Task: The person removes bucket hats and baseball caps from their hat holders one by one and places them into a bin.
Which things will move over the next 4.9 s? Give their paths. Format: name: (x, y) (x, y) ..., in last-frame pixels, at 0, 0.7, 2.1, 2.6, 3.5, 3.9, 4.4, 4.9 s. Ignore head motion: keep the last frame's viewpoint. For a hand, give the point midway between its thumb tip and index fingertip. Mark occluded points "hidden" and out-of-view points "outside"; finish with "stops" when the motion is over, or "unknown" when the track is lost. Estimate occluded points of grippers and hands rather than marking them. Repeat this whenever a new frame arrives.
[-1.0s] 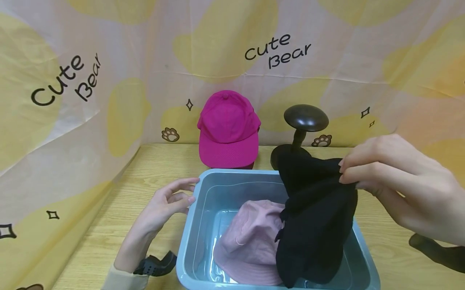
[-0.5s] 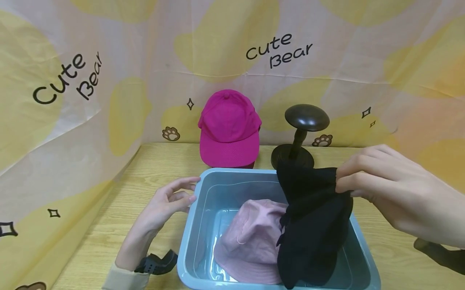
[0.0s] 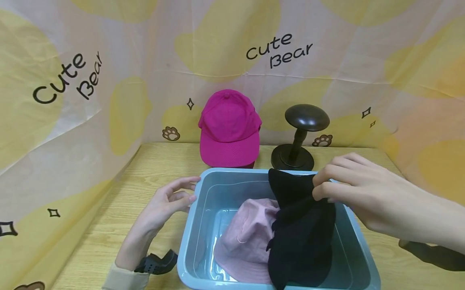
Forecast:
black baseball cap: (301, 230) (291, 234) (270, 240) (264, 241) stops
right hand: (323, 196) (286, 188) (270, 236) (259, 238) (256, 232) (253, 215) (248, 187) (241, 169)

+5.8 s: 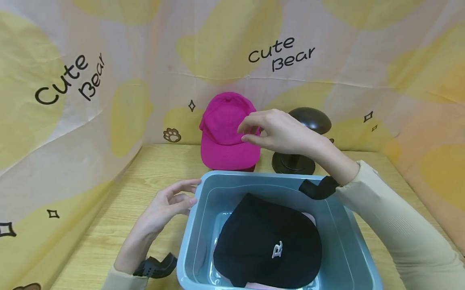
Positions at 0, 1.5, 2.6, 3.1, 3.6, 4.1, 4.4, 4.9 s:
right hand: (240, 139) (228, 103) (225, 95) (221, 96) (222, 97) (222, 99) (223, 98) (227, 94)

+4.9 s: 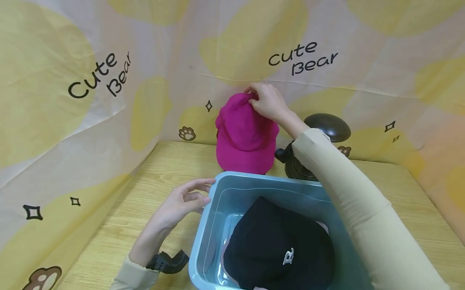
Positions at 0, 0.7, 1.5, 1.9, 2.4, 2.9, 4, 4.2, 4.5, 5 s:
magenta baseball cap: (246, 134) (247, 133) (250, 132) (252, 131) (258, 131) (261, 132) (273, 134) (276, 134) (282, 133) (289, 135)
right hand: (245, 96) (249, 94) (258, 94) (259, 94) (260, 97) (267, 99) (286, 98) (290, 96) (300, 93) (312, 87)

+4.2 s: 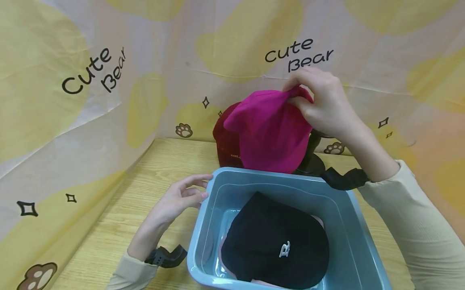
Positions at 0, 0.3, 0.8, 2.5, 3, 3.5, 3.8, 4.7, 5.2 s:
magenta baseball cap: (271, 130) (277, 129) (283, 131) hidden hidden (336, 221) (318, 227) (294, 237) (287, 235)
right hand: (284, 93) (294, 90) (306, 84) unknown

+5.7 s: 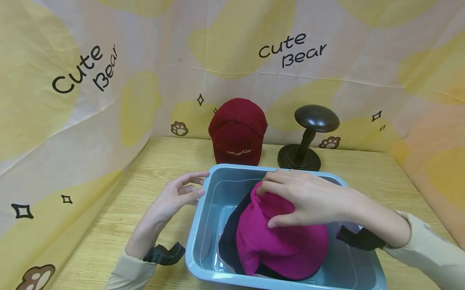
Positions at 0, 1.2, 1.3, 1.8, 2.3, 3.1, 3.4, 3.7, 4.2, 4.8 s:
right hand: (261, 213) (241, 220) (240, 220) (244, 198) (246, 173) (240, 141) (240, 132) (239, 126) (238, 122) (236, 120)

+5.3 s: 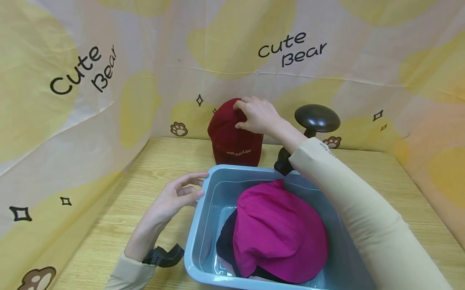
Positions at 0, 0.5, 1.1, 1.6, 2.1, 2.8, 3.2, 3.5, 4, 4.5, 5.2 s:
right hand: (233, 118) (232, 119) (234, 118) (235, 118) (235, 114) (236, 106) (236, 100) (233, 97) (231, 95) (244, 90) (254, 92)

